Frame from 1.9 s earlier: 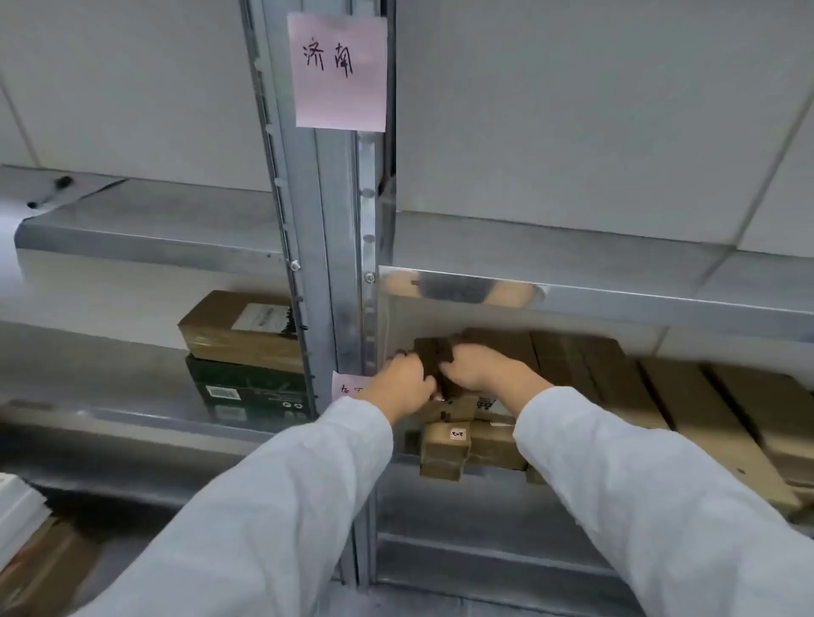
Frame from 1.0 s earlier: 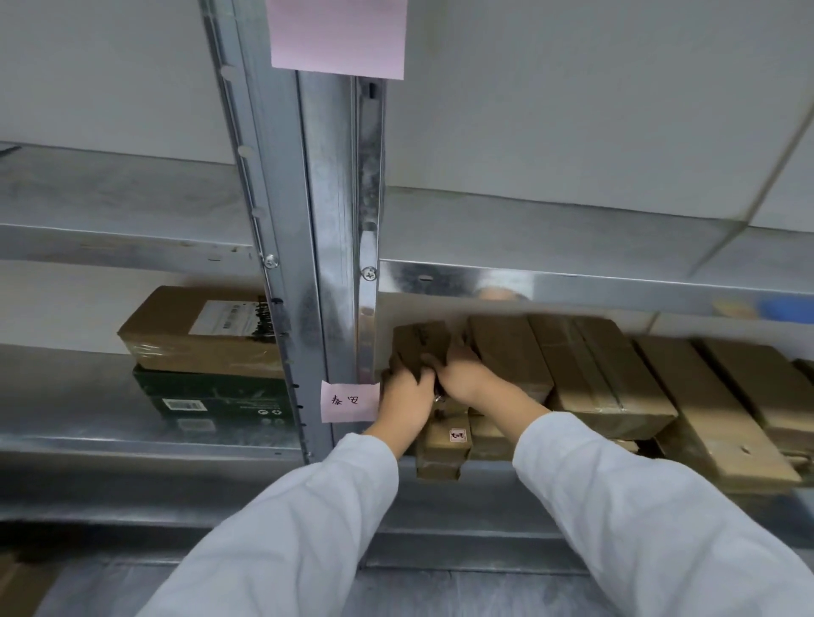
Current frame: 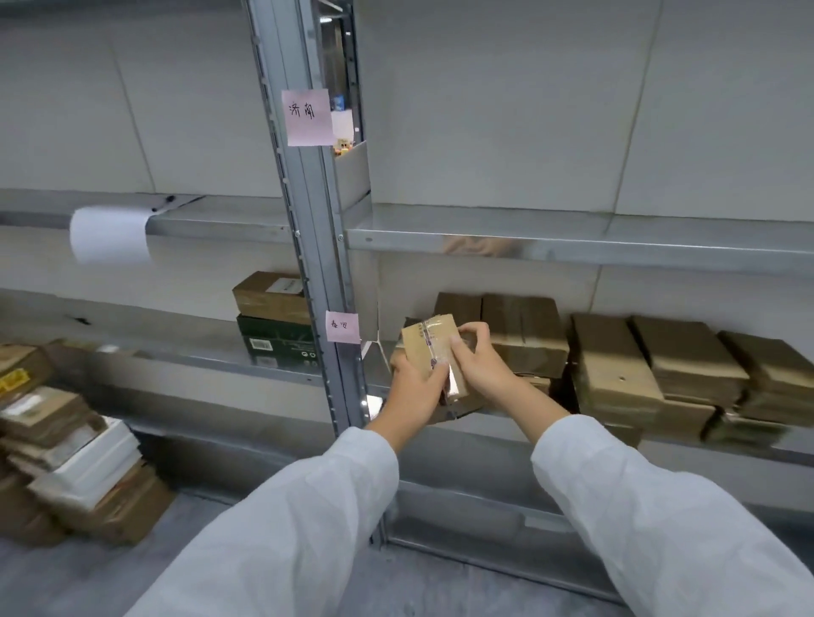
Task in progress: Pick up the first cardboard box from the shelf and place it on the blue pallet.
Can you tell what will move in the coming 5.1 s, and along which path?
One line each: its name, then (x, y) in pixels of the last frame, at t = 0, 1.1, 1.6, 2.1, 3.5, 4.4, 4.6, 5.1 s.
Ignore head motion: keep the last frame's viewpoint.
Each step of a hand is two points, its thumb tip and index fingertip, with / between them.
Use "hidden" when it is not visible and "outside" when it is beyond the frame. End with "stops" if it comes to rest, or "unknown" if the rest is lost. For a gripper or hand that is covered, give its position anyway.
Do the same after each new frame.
small cardboard box with dark striped tape: (435, 356) (492, 362) (521, 379) (552, 359) hidden hidden hidden outside
left hand: (443, 360)/(413, 353) (478, 358)/(479, 348) (488, 359)/(485, 360) (524, 341)/(519, 342) unknown
right hand: (454, 333)/(458, 331) (516, 351)/(500, 371) (541, 365)/(549, 367) (575, 349)/(573, 355) unknown

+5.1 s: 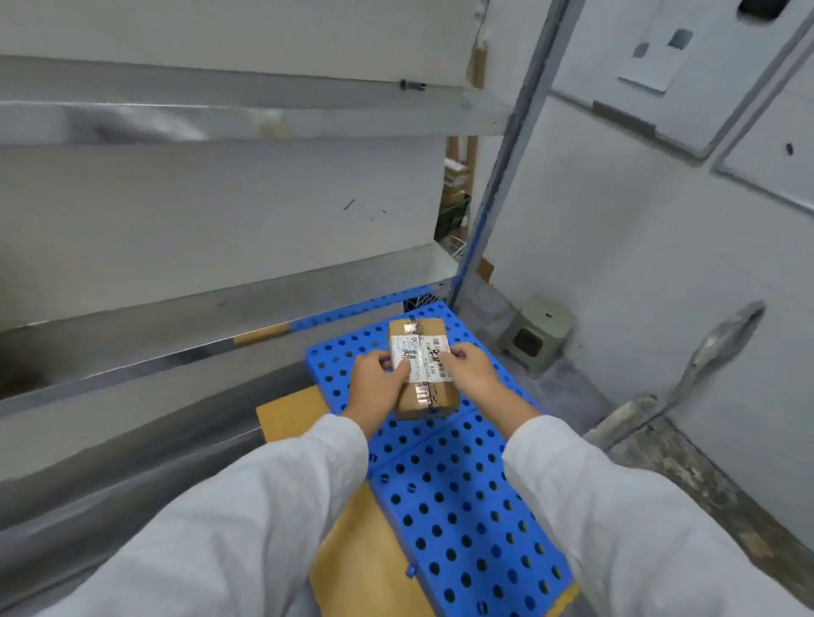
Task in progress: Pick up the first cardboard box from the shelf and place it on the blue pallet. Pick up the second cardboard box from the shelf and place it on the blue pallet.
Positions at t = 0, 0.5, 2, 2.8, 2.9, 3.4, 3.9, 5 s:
small cardboard box with dark striped tape: (422, 366) (368, 359) hidden hidden hidden hidden hidden hidden
left hand: (405, 359)/(399, 356) (355, 358)/(348, 360) outside unknown
right hand: (442, 350)/(442, 355) (381, 342)/(377, 345) outside unknown

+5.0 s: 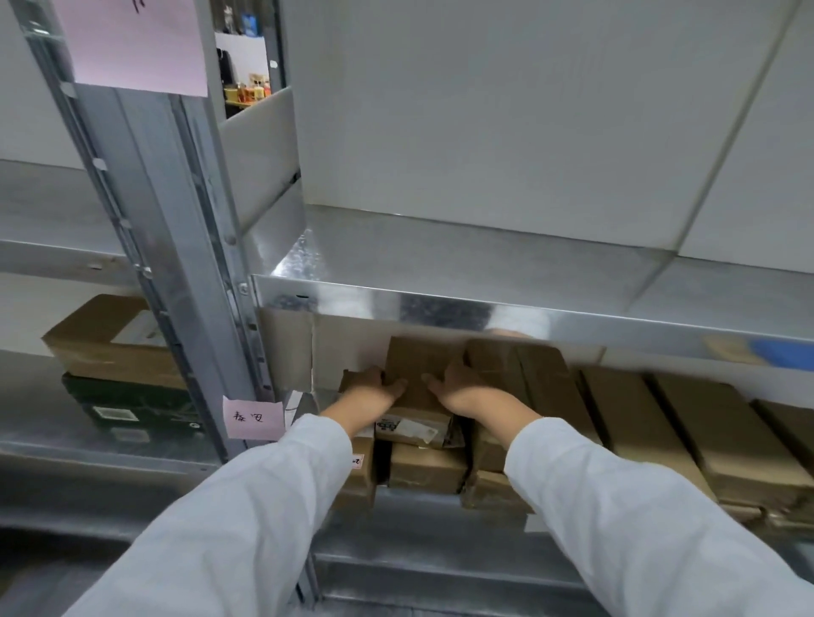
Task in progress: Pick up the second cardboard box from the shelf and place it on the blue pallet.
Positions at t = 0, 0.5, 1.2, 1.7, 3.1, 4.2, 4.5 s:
medium cardboard box with handwriting: (420, 388) (417, 379) (572, 600) outside outside outside outside
left hand: (406, 379)/(390, 381) (404, 373)/(393, 370) outside/(504, 567) outside outside outside outside
right hand: (424, 372)/(446, 372) (424, 361)/(440, 356) (610, 531)/(579, 529) outside outside outside outside

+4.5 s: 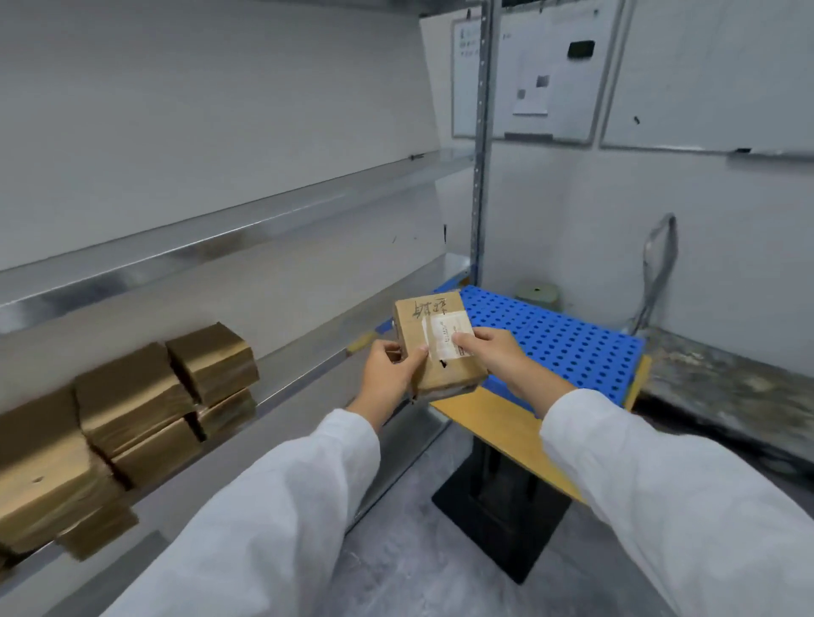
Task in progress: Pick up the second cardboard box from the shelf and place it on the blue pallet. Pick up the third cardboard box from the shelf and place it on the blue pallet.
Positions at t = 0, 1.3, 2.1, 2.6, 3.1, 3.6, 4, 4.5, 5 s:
medium cardboard box with handwriting: (439, 345) (551, 255) (475, 277) (472, 284) (479, 271) hidden hidden hidden hidden
left hand: (426, 348)/(405, 349) (541, 257)/(528, 264) (465, 290)/(456, 301) (461, 301)/(452, 305) (429, 299)/(418, 305) (344, 395)/(303, 397) (211, 516)/(150, 528) outside outside
right hand: (456, 333)/(453, 333) (559, 253)/(559, 256) (470, 283)/(467, 288) (465, 295)/(464, 298) (436, 294)/(431, 295) (334, 390)/(308, 377) (218, 462)/(219, 450) outside outside

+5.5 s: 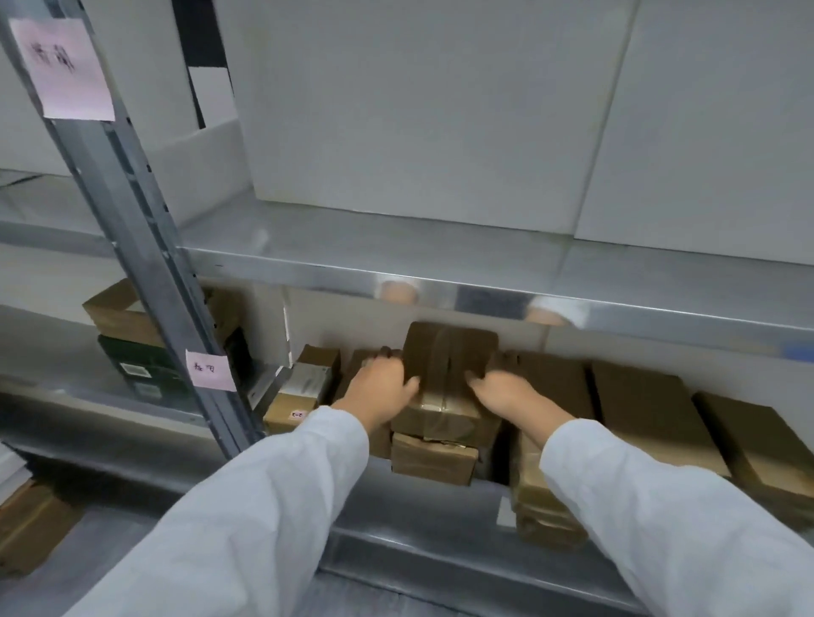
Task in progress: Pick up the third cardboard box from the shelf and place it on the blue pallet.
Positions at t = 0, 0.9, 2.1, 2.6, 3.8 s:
large cardboard box with clear tape: (445, 382) (446, 384) outside outside outside
left hand: (417, 376)/(404, 370) (411, 374)/(398, 371) outside outside outside
right hand: (467, 371)/(489, 366) (478, 360)/(493, 379) outside outside outside

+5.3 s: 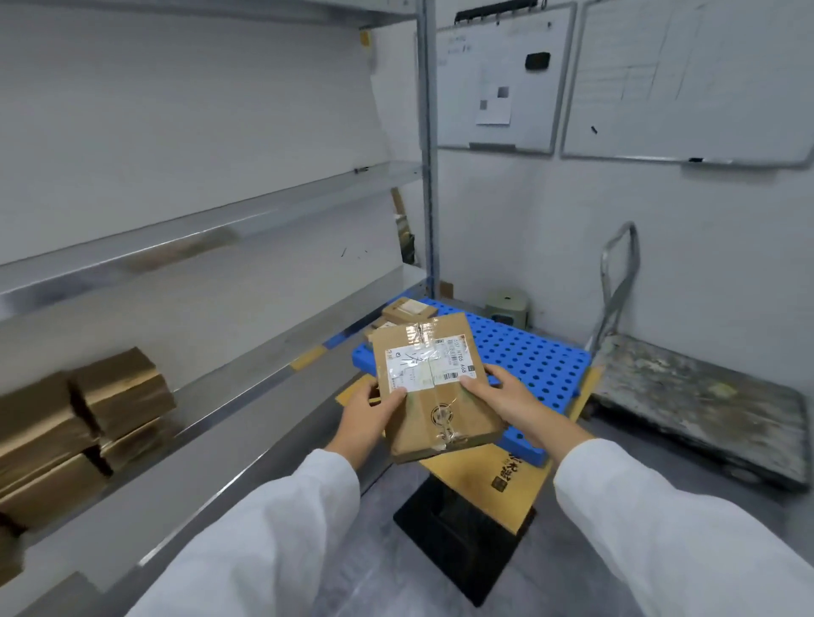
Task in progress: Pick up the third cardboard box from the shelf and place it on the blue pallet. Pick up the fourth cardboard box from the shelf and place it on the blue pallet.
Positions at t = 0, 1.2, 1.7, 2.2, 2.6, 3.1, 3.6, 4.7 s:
large cardboard box with clear tape: (435, 385) (493, 279) (460, 274) (441, 288) (441, 298) (444, 292) hidden hidden
left hand: (406, 387)/(397, 379) (478, 280)/(456, 285) (451, 275)/(438, 283) (434, 290)/(421, 299) (433, 299)/(421, 298) (433, 294)/(420, 295) (351, 322)/(324, 329) (8, 505)/outside
right hand: (461, 373)/(474, 365) (509, 263)/(511, 265) (471, 261)/(469, 264) (448, 276)/(445, 281) (446, 293)/(444, 298) (439, 281)/(435, 277) (360, 296)/(348, 297) (54, 456)/(64, 446)

